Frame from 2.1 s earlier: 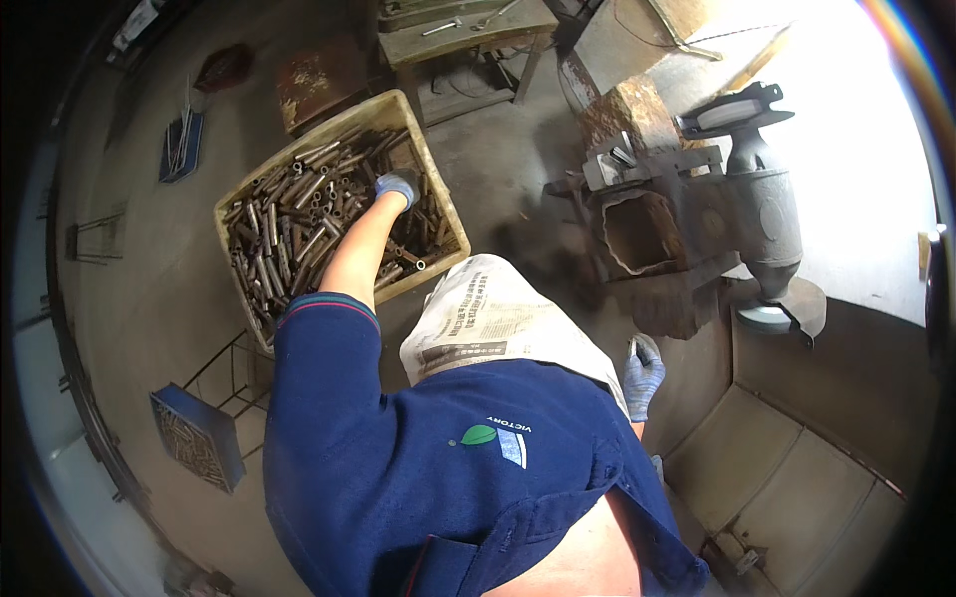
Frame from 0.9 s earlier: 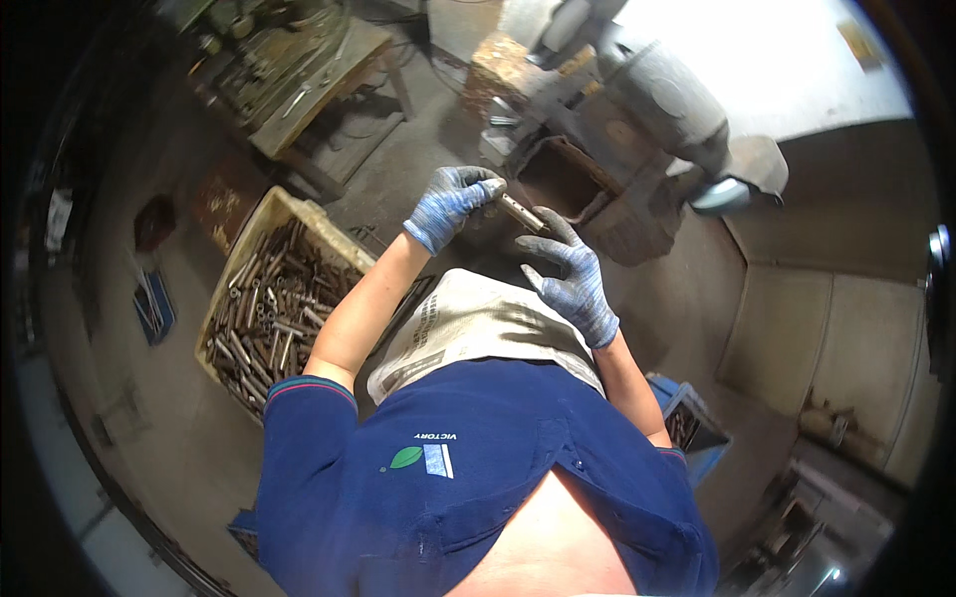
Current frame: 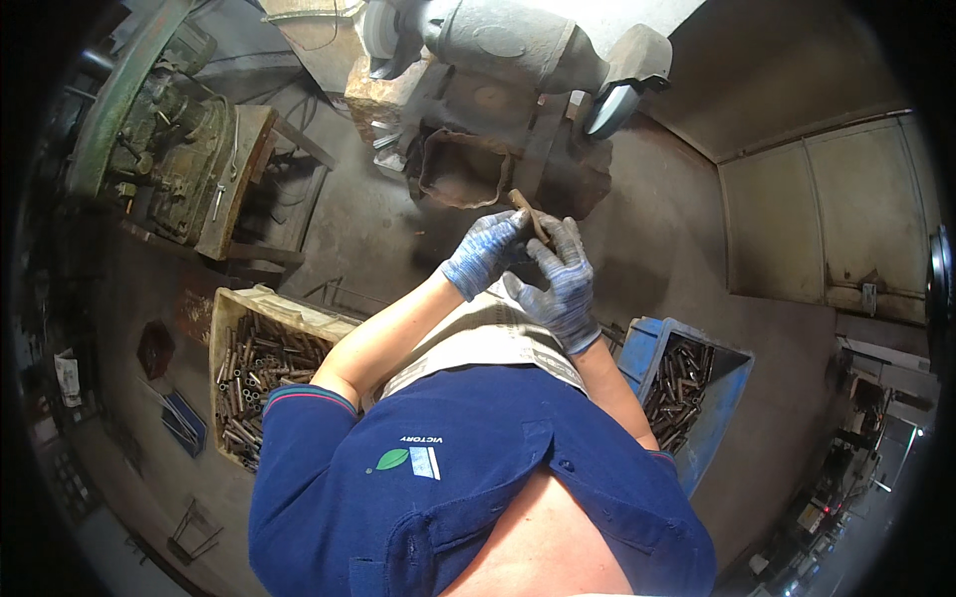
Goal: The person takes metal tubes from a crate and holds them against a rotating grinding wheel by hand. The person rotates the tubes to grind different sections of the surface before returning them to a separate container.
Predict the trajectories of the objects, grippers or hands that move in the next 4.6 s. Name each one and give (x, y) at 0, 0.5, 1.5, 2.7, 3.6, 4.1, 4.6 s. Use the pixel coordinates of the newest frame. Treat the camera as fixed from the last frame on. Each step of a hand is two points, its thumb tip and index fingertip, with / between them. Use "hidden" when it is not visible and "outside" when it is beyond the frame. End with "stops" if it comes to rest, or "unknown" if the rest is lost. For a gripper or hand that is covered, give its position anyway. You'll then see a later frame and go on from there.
short metal tube with holes: (529, 215) (560, 255) (577, 173) (597, 158) (595, 158) (563, 140) (581, 146)
left hand: (522, 214)/(539, 219) (560, 242)/(566, 264) (550, 166)/(554, 162) (579, 150)/(582, 151) (578, 146)/(582, 150) (548, 131)/(548, 134) (551, 140)/(556, 138)
right hand: (516, 274)/(531, 242) (583, 266)/(584, 250) (603, 199)/(597, 186) (610, 182)/(614, 170) (614, 177)/(609, 172) (583, 164)/(579, 157) (590, 186)/(602, 162)

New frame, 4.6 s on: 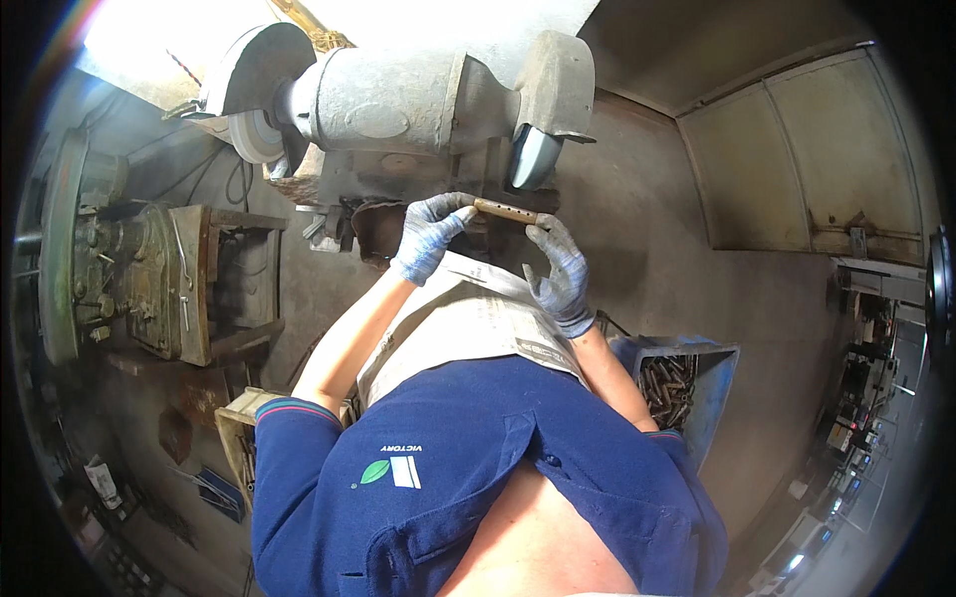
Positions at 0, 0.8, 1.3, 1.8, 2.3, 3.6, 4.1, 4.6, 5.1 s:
short metal tube with holes: (505, 212) (525, 198) (504, 190) (491, 202) (508, 212) (493, 188) (526, 198) (493, 187) (496, 208)
left hand: (470, 212)/(476, 204) (506, 189)/(510, 190) (481, 181)/(485, 185) (456, 196)/(462, 196) (481, 201)/(480, 204) (471, 183)/(474, 183) (504, 184)/(506, 190) (466, 179)/(469, 181) (462, 213)/(464, 203)
right hand: (521, 262)/(530, 230) (556, 219)/(549, 211) (531, 210)/(525, 201) (511, 244)/(513, 217) (528, 256)/(530, 232) (522, 212)/(516, 202) (549, 216)/(543, 211) (517, 210)/(509, 208) (526, 239)/(519, 221)

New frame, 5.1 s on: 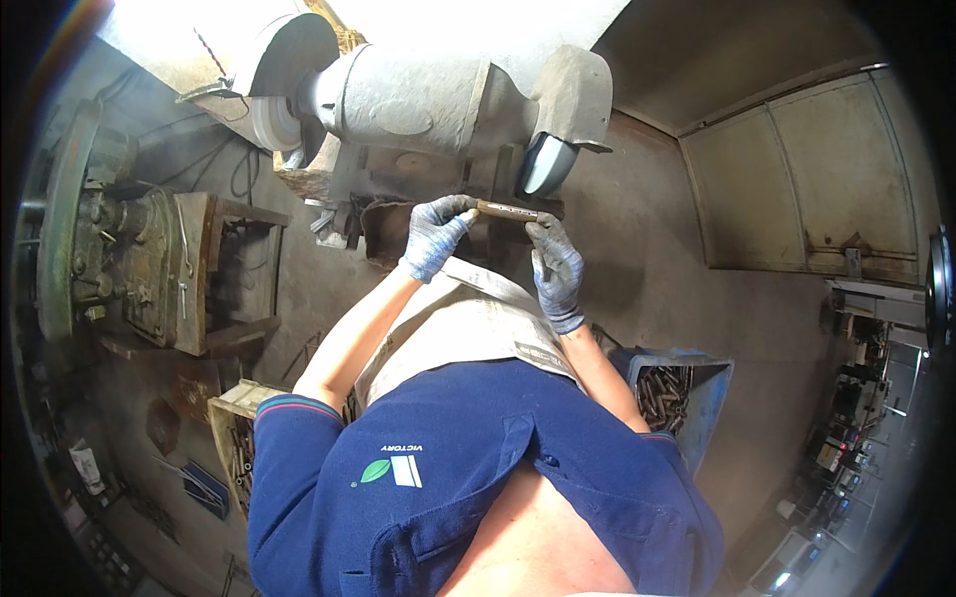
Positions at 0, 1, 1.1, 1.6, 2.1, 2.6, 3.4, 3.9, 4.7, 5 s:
short metal tube with holes: (508, 212) (519, 224) (517, 236) (537, 304) (654, 407) hidden hidden hidden hidden hidden
left hand: (474, 215)/(477, 206) (482, 221)/(485, 216) (484, 234)/(486, 233) (516, 291)/(508, 296) (512, 310)/(512, 312) (496, 343)/(498, 342) (361, 355)/(362, 335) (274, 413)/(270, 408) (295, 387)/(294, 388) (266, 413)/(267, 414)
right hand: (535, 244)/(530, 226) (539, 260)/(540, 242) (536, 272)/(539, 258) (543, 321)/(543, 318) (652, 401)/(648, 406) (521, 354)/(525, 345) (460, 333)/(448, 336) (415, 341)/(417, 340) (415, 349)/(419, 347) (423, 342)/(425, 341)

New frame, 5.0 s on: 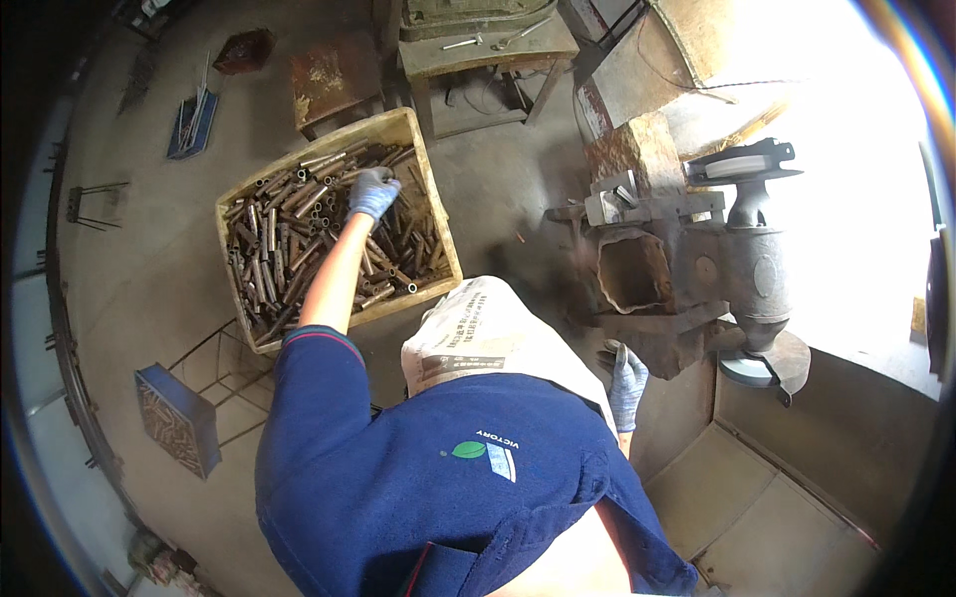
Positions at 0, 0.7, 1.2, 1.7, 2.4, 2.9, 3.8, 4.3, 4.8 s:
short metal tube with holes: hidden (516, 221) (677, 379) (696, 388) (704, 371) (705, 372) (702, 363) (701, 346) (708, 352)
left hand: (395, 181)/(390, 181) (496, 223)/(502, 210) (665, 368)/(671, 357) (690, 365)/(690, 360) (701, 352)/(699, 353) (704, 357)/(703, 360) (704, 348)/(701, 350) (700, 331)/(699, 333) (700, 332)/(701, 332)
right hand: (623, 347)/(608, 344) (632, 367)/(632, 356) (661, 406)/(679, 400) (688, 409)/(697, 406) (696, 395)/(704, 389) (701, 396)/(702, 389) (696, 384)/(692, 378) (699, 370)/(696, 362) (693, 382)/(707, 373)

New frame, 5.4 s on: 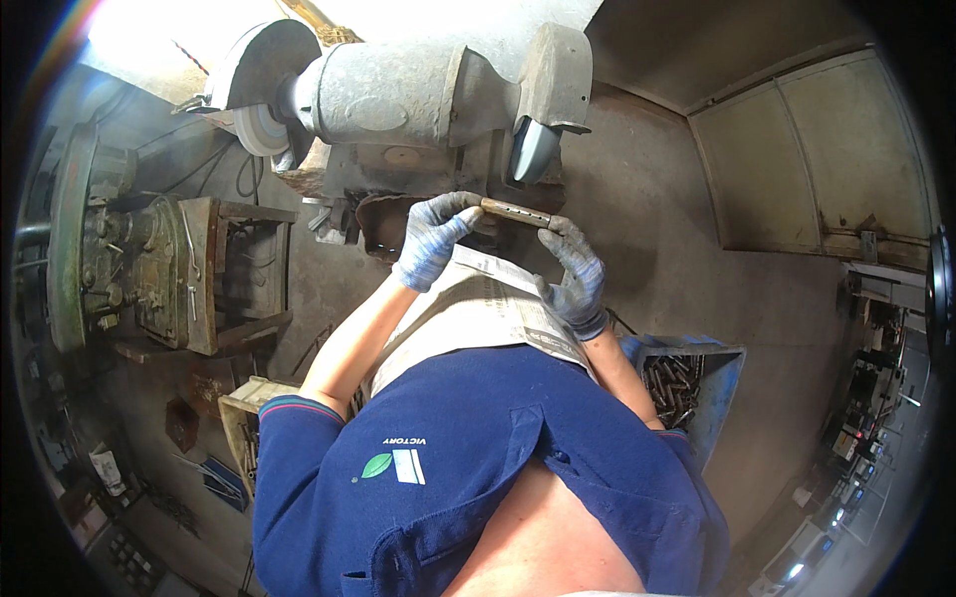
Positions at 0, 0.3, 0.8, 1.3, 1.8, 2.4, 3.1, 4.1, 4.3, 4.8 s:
short metal tube with holes: (515, 213) (515, 213) (524, 196) (515, 187) (532, 192) (499, 180) (526, 216) hidden hidden hidden
left hand: (476, 208)/(483, 203) (484, 194)/(488, 202) (494, 194)/(498, 193) (494, 181)/(499, 183) (509, 183)/(513, 185) (475, 174)/(479, 177) (489, 219)/(494, 204) (452, 255)/(454, 253) (440, 271)/(441, 269) (405, 310)/(403, 312)
right hand: (531, 271)/(543, 232) (530, 269)/(540, 232) (546, 229)/(545, 211) (540, 212)/(539, 202) (554, 211)/(551, 206) (528, 201)/(518, 196) (538, 266)/(551, 235) (591, 286)/(603, 289) (493, 262)/(507, 261) (437, 324)/(441, 316)

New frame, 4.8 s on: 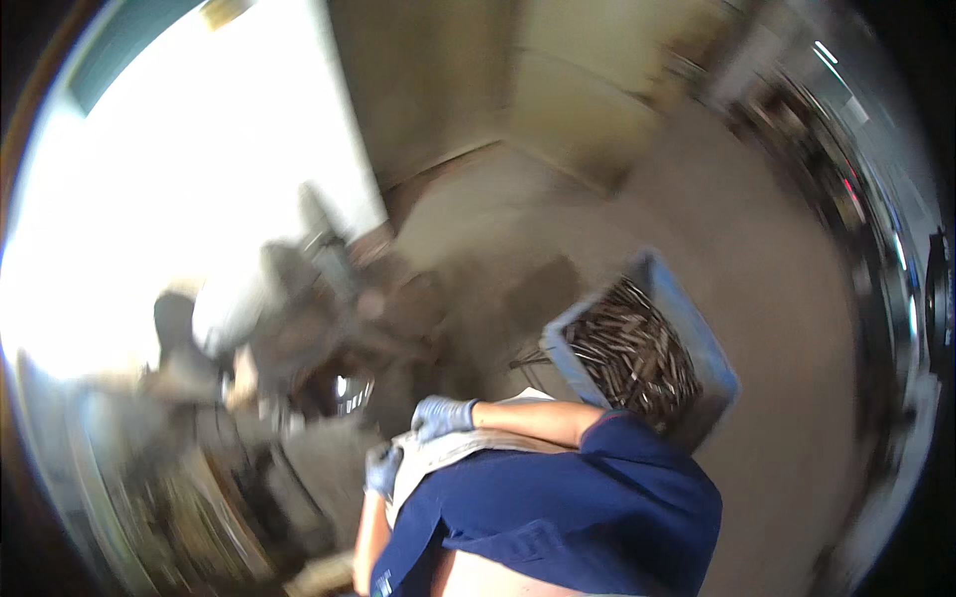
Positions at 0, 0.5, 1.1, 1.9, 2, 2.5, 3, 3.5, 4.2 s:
short metal tube with holes: hidden hidden hidden outside outside (378, 472) (412, 391) (406, 345) (411, 315)
left hand: (395, 451)/(395, 454) (338, 588)/(338, 585) (387, 578)/(384, 577) outside outside (358, 483)/(365, 477) (396, 407)/(393, 400) (389, 358)/(390, 354) (390, 323)/(392, 320)
right hand: (419, 443)/(420, 437) (424, 465)/(426, 460) (414, 466)/(415, 459) (413, 455)/(410, 451) (399, 470)/(390, 467) (423, 476)/(396, 469) (443, 388)/(430, 385) (434, 355)/(424, 343) (436, 328)/(429, 317)

